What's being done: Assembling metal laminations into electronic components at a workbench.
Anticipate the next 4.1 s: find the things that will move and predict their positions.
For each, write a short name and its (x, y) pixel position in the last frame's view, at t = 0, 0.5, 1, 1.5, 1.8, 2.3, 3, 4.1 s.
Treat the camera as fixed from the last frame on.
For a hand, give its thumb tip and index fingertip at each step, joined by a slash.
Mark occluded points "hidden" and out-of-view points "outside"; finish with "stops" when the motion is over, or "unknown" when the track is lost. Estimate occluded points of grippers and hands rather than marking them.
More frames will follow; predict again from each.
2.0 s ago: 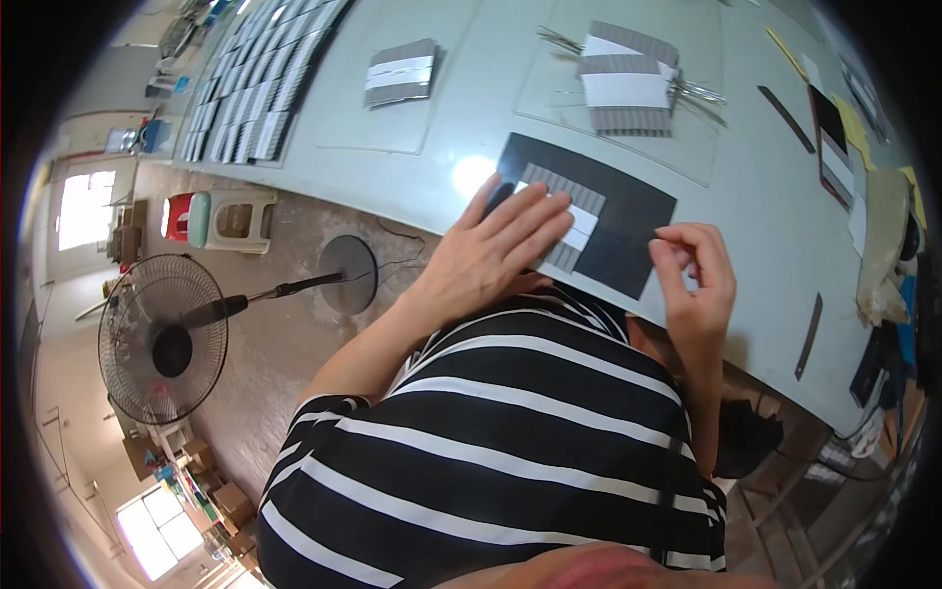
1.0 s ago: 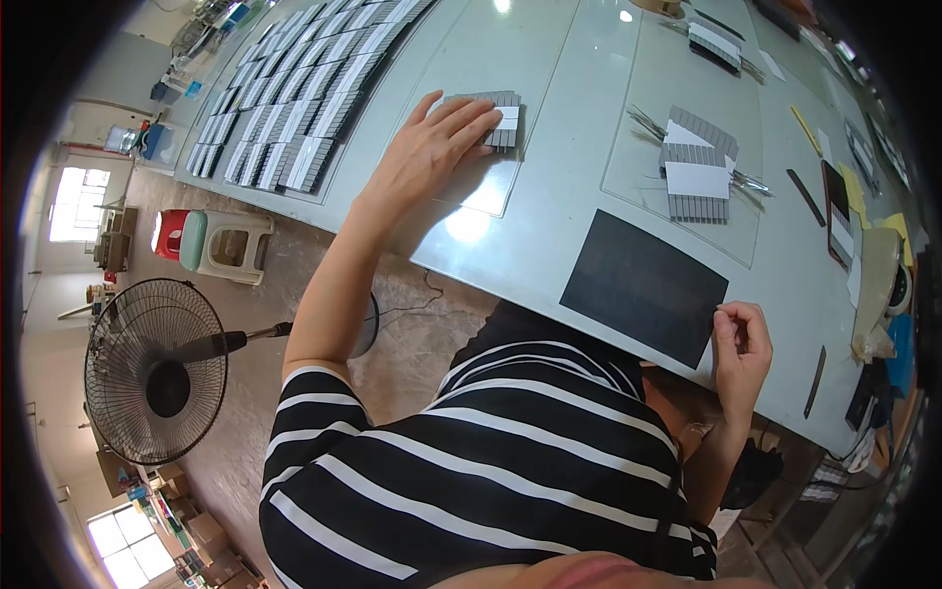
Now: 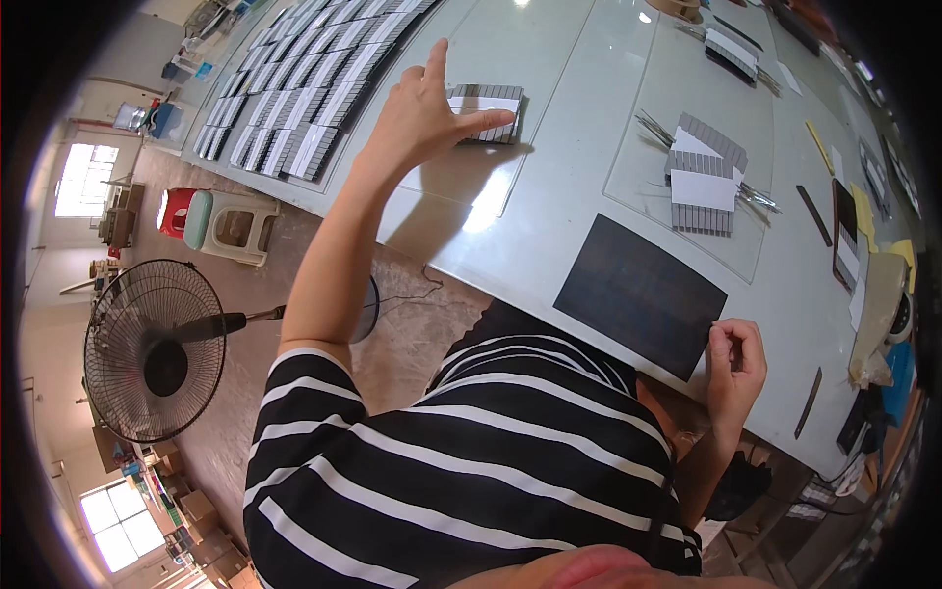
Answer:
left hand: (508, 128)/(443, 45) (512, 117)/(450, 48) (510, 117)/(444, 51) (447, 150)/(495, 67) (463, 148)/(499, 62) (475, 141)/(517, 60) (485, 139)/(518, 60) (473, 147)/(519, 65)

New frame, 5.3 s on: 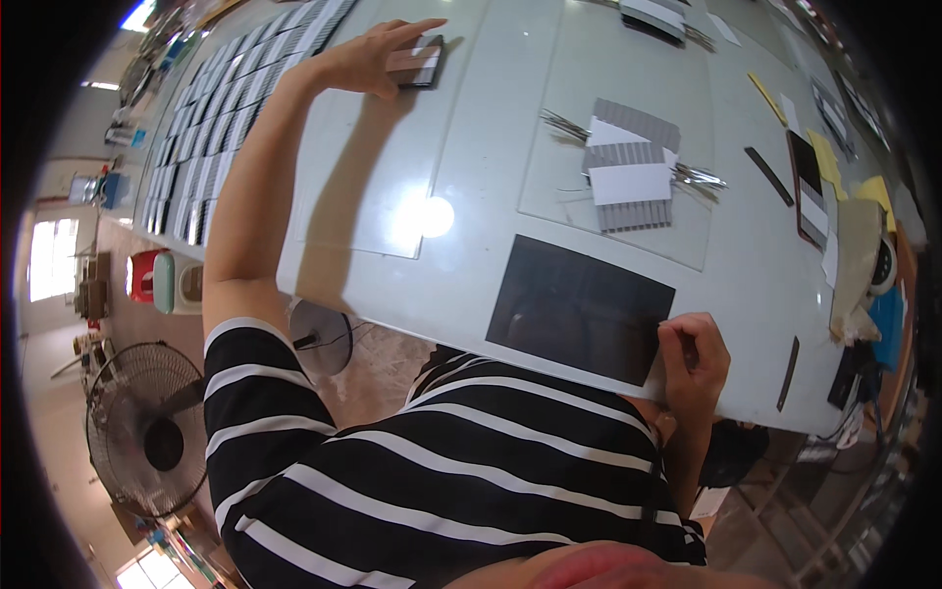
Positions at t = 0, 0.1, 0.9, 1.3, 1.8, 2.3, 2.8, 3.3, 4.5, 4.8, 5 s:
gray lamination strip with white band and wires: (630, 184) (630, 184) (629, 180) (630, 184) (633, 217) (594, 310) stops
left hand: (386, 87)/(446, 21) (392, 78)/(447, 18) (557, 184)/(556, 177) (553, 180)/(555, 173) (550, 199)/(552, 195) (523, 301)/(540, 282) (556, 364)/(579, 314) (553, 369)/(577, 316) (555, 366)/(580, 311) (555, 364)/(575, 304) (556, 367)/(573, 305)
right hand: (662, 329)/(668, 332) (660, 329)/(666, 332) (689, 185)/(686, 180) (689, 192)/(690, 187) (695, 238)/(699, 236) (655, 331)/(660, 316) (628, 307)/(623, 286) (616, 362)/(650, 322) (558, 367)/(600, 311) stops

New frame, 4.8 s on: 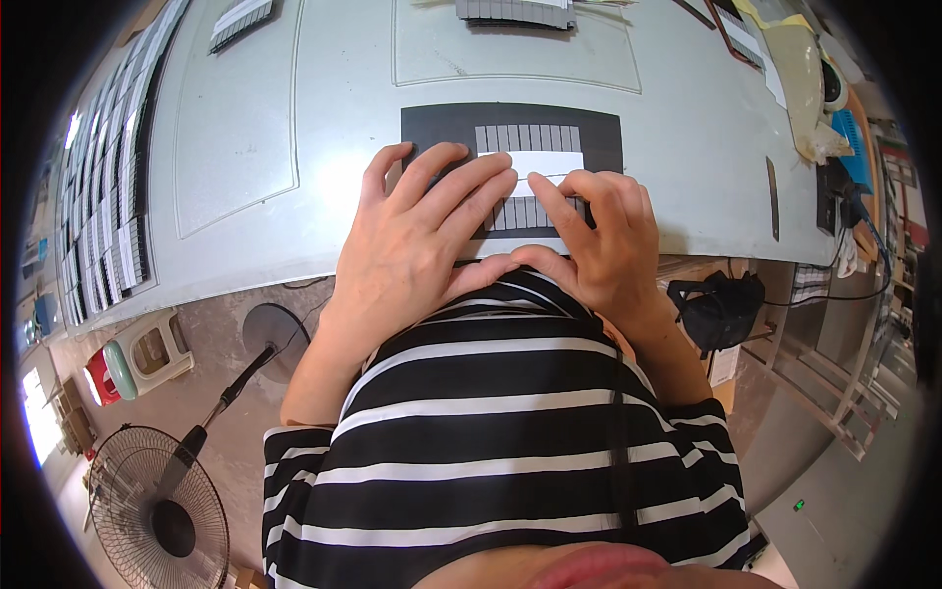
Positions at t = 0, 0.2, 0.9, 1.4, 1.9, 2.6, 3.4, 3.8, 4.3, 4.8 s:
gray lamination strip with white band and wires: (530, 175) (531, 175) (531, 174) (530, 175) (530, 176) (517, 168) (512, 158) (506, 171) (531, 166) (530, 166)
left hand: (508, 258)/(505, 177) (511, 259)/(503, 179) (496, 236)/(466, 183) (513, 223)/(495, 181) (511, 225)/(514, 181) (476, 225)/(485, 169) (462, 209)/(478, 160) (471, 221)/(483, 168) (518, 212)/(518, 161) (523, 219)/(530, 162)
right hand: (513, 258)/(534, 181) (513, 257)/(531, 183) (507, 255)/(535, 180) (505, 258)/(530, 188) (505, 266)/(539, 192) (695, 189)/(714, 157) (835, 136)/(830, 140) (806, 162)/(807, 165) (582, 155)/(577, 135) (583, 171)/(583, 161)

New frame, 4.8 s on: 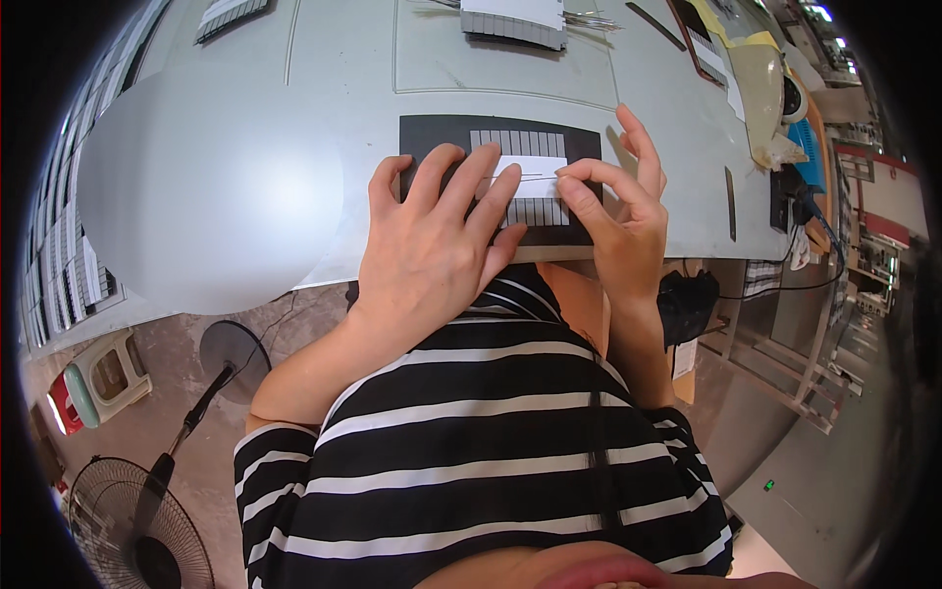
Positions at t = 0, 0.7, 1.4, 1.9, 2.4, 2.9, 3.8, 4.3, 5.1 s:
gray lamination strip with white band and wires: (520, 178) (522, 176) (379, 176) (224, 141) stops
gray lamination strip with white band and wires: (512, 13) (512, 13) (512, 13) (512, 13) (513, 15) (506, 28) (512, 46) (510, 57) (508, 181)
left hand: (502, 228)/(513, 173) (502, 226)/(516, 173) (319, 223)/(344, 160) (212, 198)/(207, 143) (337, 68)/(360, 34) (417, 20)/(420, 14) (419, 42)/(415, 40) (412, 53)/(414, 49) (476, 275)/(482, 197)
right hand: (561, 183)/(562, 173) (547, 167)/(592, 119) (612, 149)/(624, 121) (588, 43)/(590, 33) (573, 38)/(576, 27) (565, 51)/(566, 43) (571, 60)/(570, 54) (576, 73)/(579, 65) (574, 181)/(570, 158)

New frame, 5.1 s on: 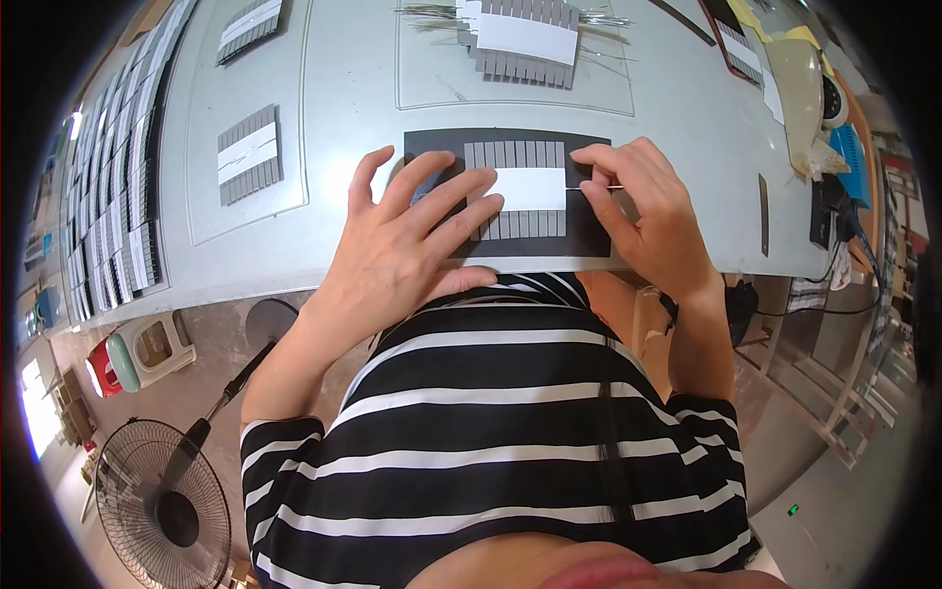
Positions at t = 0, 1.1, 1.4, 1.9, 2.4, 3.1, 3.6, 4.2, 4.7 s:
gray lamination strip with white band and wires: (515, 190) (518, 193) (518, 192) (520, 192) (518, 191) (514, 194) (501, 190) (481, 186) (499, 187)
left hand: (490, 278)/(495, 203) (496, 281)/(499, 207) (497, 282)/(499, 207) (491, 278)/(487, 207) (479, 254)/(471, 198) (504, 246)/(507, 198) (481, 243)/(481, 192) (454, 227)/(465, 184) (465, 237)/(473, 193)
right hand: (590, 188)/(585, 164) (532, 257)/(570, 192) (529, 264)/(558, 195) (507, 278)/(527, 203) (508, 279)/(521, 203) (500, 278)/(524, 210) (593, 242)/(619, 194) (830, 146)/(829, 146) (811, 172)/(816, 183)

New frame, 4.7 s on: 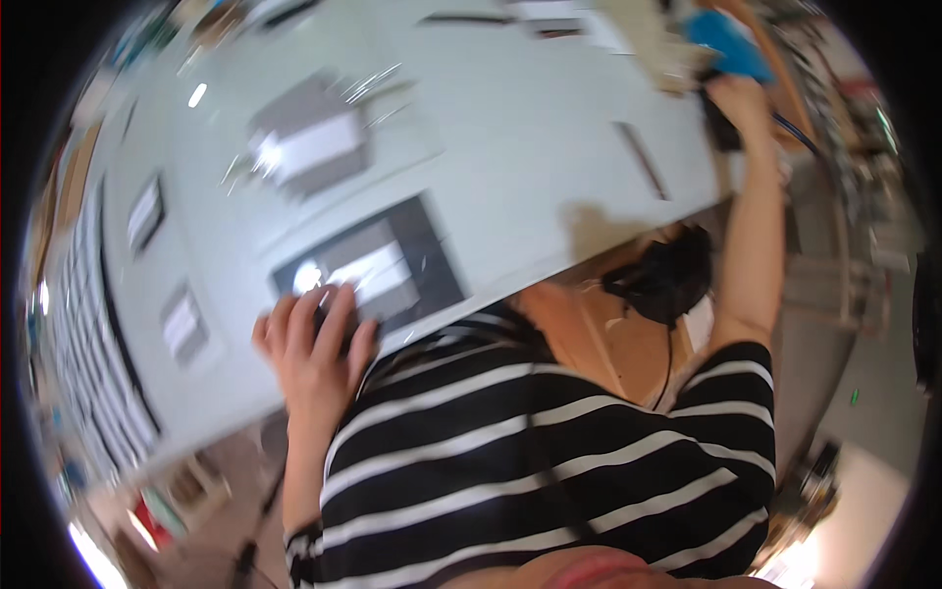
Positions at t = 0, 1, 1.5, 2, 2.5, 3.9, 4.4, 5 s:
gray lamination strip with white band and wires: (368, 275) (380, 272) (381, 270) (310, 346) (187, 313) (186, 323) stops
gray lamination strip with white band and wires: (313, 144) (313, 144) (313, 144) (313, 144) (313, 144) (368, 280) (364, 291) (372, 286)
left hand: (363, 327)/(347, 291) (404, 322)/(379, 274) (406, 325)/(376, 276) (311, 362)/(306, 335) (193, 352)/(179, 318) (313, 323)/(313, 304) (392, 360)/(364, 298) (392, 359)/(368, 299)
right hand: (704, 83)/(715, 91) (414, 270)/(411, 259) (411, 238)/(420, 167) (455, 182)/(467, 134) (429, 117)/(422, 104) (456, 236)/(444, 229) (418, 263)/(379, 245) (436, 302)/(425, 254)

